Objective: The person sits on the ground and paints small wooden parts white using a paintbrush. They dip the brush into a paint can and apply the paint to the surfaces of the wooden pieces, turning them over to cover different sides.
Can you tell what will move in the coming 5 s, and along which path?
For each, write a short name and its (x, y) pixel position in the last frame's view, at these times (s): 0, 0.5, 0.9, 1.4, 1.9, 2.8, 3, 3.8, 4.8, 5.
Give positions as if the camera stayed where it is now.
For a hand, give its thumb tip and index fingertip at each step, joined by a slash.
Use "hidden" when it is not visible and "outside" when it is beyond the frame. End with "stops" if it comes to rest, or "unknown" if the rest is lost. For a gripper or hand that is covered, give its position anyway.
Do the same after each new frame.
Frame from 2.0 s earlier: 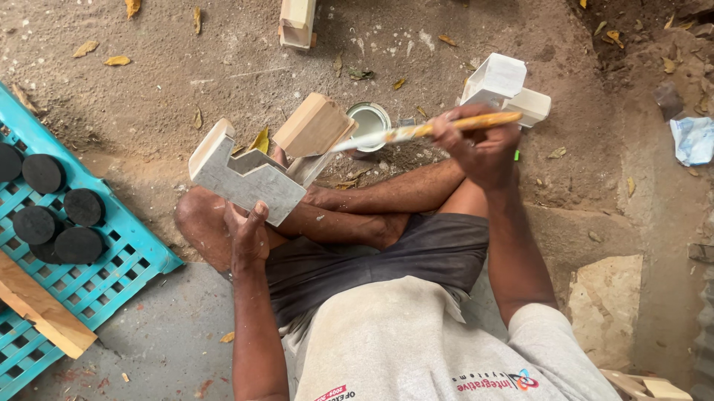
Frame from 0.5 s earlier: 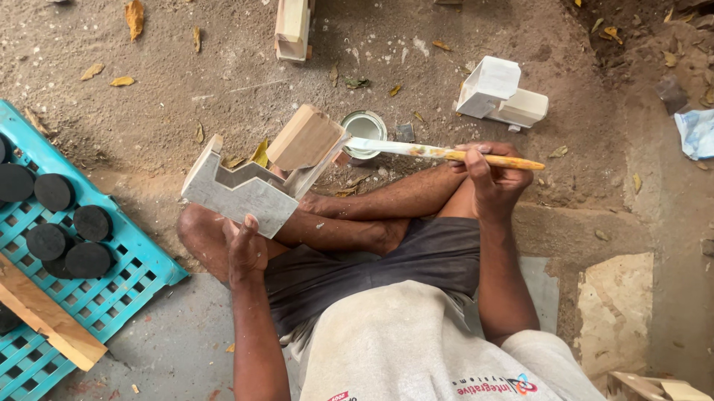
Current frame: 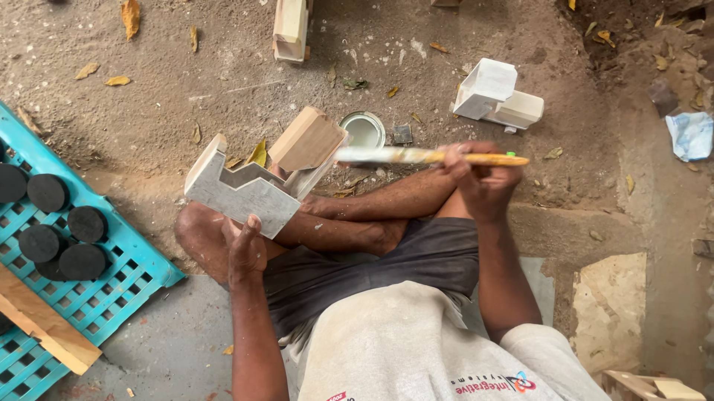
partly painted wooden toy truck: (268, 185) (271, 184) (274, 185) (283, 185) (285, 185) (284, 184) (280, 185) (261, 192) (270, 192) (271, 192)
paintbrush with yellow handle: (432, 157) (451, 142) (446, 147) (431, 154) (408, 151) (445, 137) (424, 142) (411, 133) (379, 137) (373, 138)
left hand: (257, 225)/(213, 196) (259, 227)/(212, 198) (257, 225)/(229, 192) (273, 220)/(251, 185) (278, 221)/(252, 185) (272, 220)/(251, 185) (269, 221)/(248, 186) (245, 226)/(210, 195) (254, 228)/(243, 198) (255, 228)/(242, 197)
right hand: (460, 152)/(460, 150) (474, 145)/(475, 141) (464, 149)/(465, 146) (427, 156)/(436, 147) (407, 153)/(416, 140) (452, 126)/(455, 129) (444, 129)/(447, 134) (414, 129)/(424, 128) (369, 132)/(377, 133) (363, 138)/(371, 137)

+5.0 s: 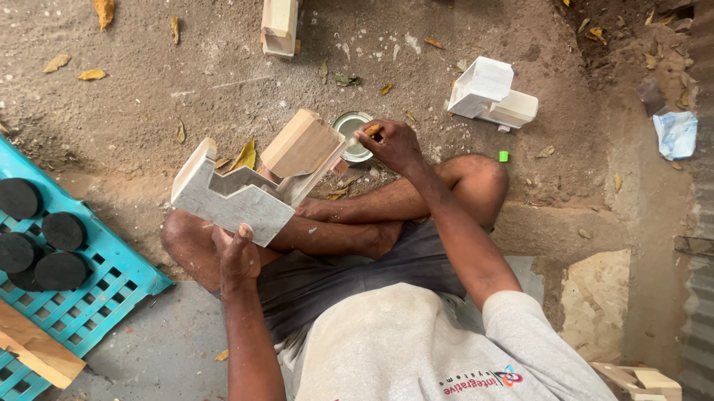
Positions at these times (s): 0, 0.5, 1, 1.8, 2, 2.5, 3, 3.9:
paintbrush with yellow handle: (366, 135) (368, 133) (378, 131) (422, 137) (398, 150) (458, 150) (417, 176) (446, 146)
left hand: (245, 230)/(230, 196) (246, 229)/(232, 194) (244, 229)/(230, 194) (248, 230)/(197, 196) (246, 228)/(205, 194) (241, 227)/(216, 191) (248, 223)/(230, 187) (249, 223)/(234, 188)
right hand: (356, 134)/(364, 133) (359, 132)/(367, 132) (376, 125)/(382, 126) (430, 135)/(433, 136) (407, 161)/(409, 150) (482, 156)/(484, 149) (453, 167)/(454, 166) (482, 143)/(480, 142)

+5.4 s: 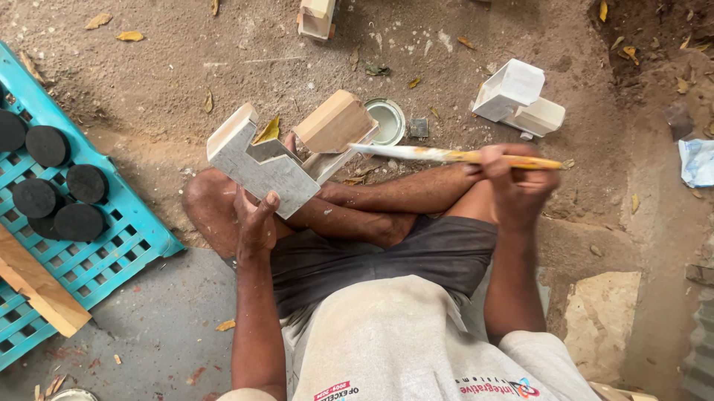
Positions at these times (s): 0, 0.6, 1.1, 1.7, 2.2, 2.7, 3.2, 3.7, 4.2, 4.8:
paintbrush with yellow handle: (454, 156) (472, 123) (485, 112) (478, 112) (468, 124) (423, 153) (419, 152) (425, 139) (439, 131) (434, 126)
right hand: (491, 150)/(489, 150) (507, 114)/(504, 117) (524, 101)/(518, 103) (523, 107)/(518, 109) (509, 121)/(506, 119) (463, 155)/(463, 150) (460, 155)/(458, 149) (462, 139)/(461, 134) (476, 139)/(474, 133) (474, 119)/(480, 117)

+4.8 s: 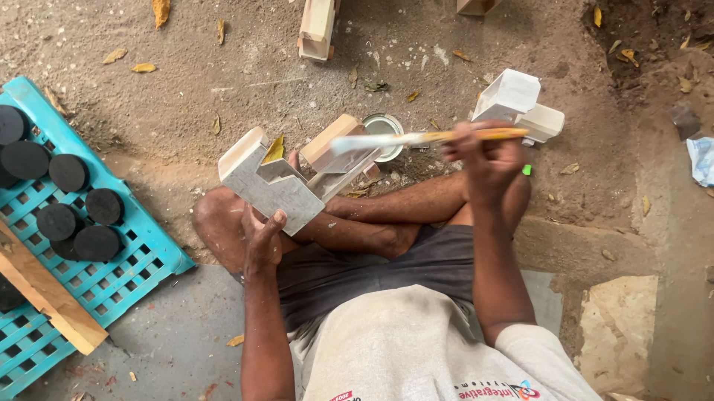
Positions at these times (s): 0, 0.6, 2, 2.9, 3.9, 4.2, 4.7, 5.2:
paintbrush with yellow handle: (430, 137) (457, 137) (470, 119) (432, 149) (419, 151) (472, 128) (475, 142) (504, 140)
left hand: (282, 216)/(266, 181) (280, 223)/(248, 187) (276, 220)/(264, 185) (275, 221)/(264, 186) (278, 226)/(246, 186) (277, 223)/(260, 184) (278, 223)/(262, 186) (278, 226)/(245, 184)
right hand: (467, 129)/(473, 127) (494, 130)/(500, 129) (515, 105)/(519, 105) (472, 135)/(478, 129) (466, 138)/(473, 133) (514, 118)/(517, 117) (512, 128)/(516, 129) (552, 140)/(554, 140)

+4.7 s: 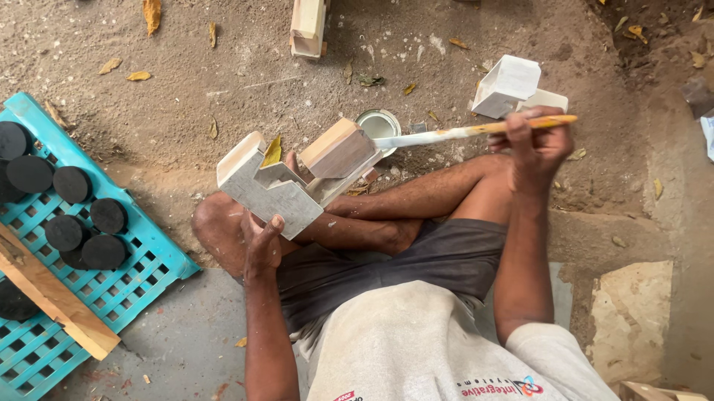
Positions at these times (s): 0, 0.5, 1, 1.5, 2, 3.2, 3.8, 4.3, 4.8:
partly painted wooden toy truck: (297, 186) (294, 186) (290, 202) (307, 183) (302, 163) (268, 165) stops
paintbrush with yellow handle: (474, 130) (505, 127) (416, 118) (415, 122) (416, 123) (418, 139) (416, 135) (441, 152) (452, 155)
left hand: (278, 223)/(263, 186) (278, 225)/(245, 185) (265, 258)/(234, 198) (265, 245)/(238, 169) (214, 193)/(250, 147) (178, 160)/(206, 122) stops
right hand: (512, 114)/(517, 115) (554, 124)/(556, 124) (449, 157)/(435, 139) (439, 188)/(426, 159) (421, 203)/(426, 164) (424, 144)/(432, 136) (417, 138)/(421, 130) (453, 155)/(457, 147) (465, 156)/(470, 150)

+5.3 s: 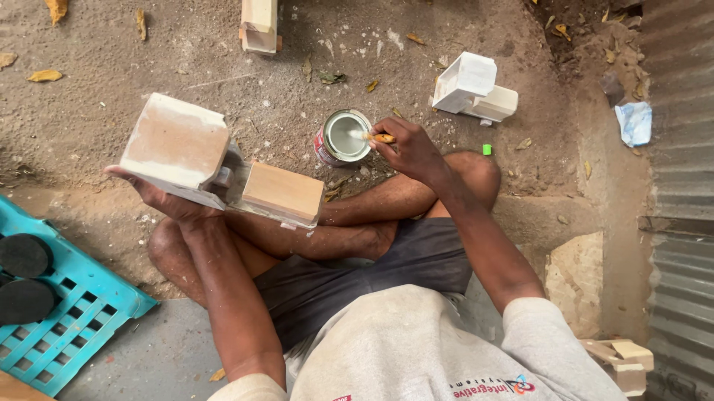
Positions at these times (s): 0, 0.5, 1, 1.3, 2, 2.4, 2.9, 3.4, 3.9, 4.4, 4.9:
partly painted wooden toy truck: (225, 177) (229, 178) (230, 179) (233, 178) (224, 176) (224, 174) (221, 175) (235, 182) (240, 184) (247, 191) (237, 200)
paintbrush with yellow handle: (373, 137) (366, 130) (362, 127) (359, 136) (398, 138) (401, 145) (422, 161) (428, 221) (443, 250) (443, 240) (446, 238)
left hand: (110, 176)/(148, 135) (116, 177)/(151, 139) (117, 176)/(156, 138) (118, 175)/(158, 139) (114, 174)/(148, 138) (113, 172)/(147, 139) (113, 173)/(144, 138) (94, 190)/(116, 140) (57, 208)/(60, 149) (26, 202)/(110, 141) (31, 203)/(61, 139)
right hand: (371, 145)/(376, 134) (361, 137)/(364, 130) (355, 133)/(358, 126) (355, 142)/(357, 134) (407, 137)/(413, 131) (415, 156)/(417, 145) (433, 176)/(433, 169) (478, 242)/(488, 229) (485, 270)/(490, 263) (486, 261)/(492, 256) (490, 256)/(494, 251)

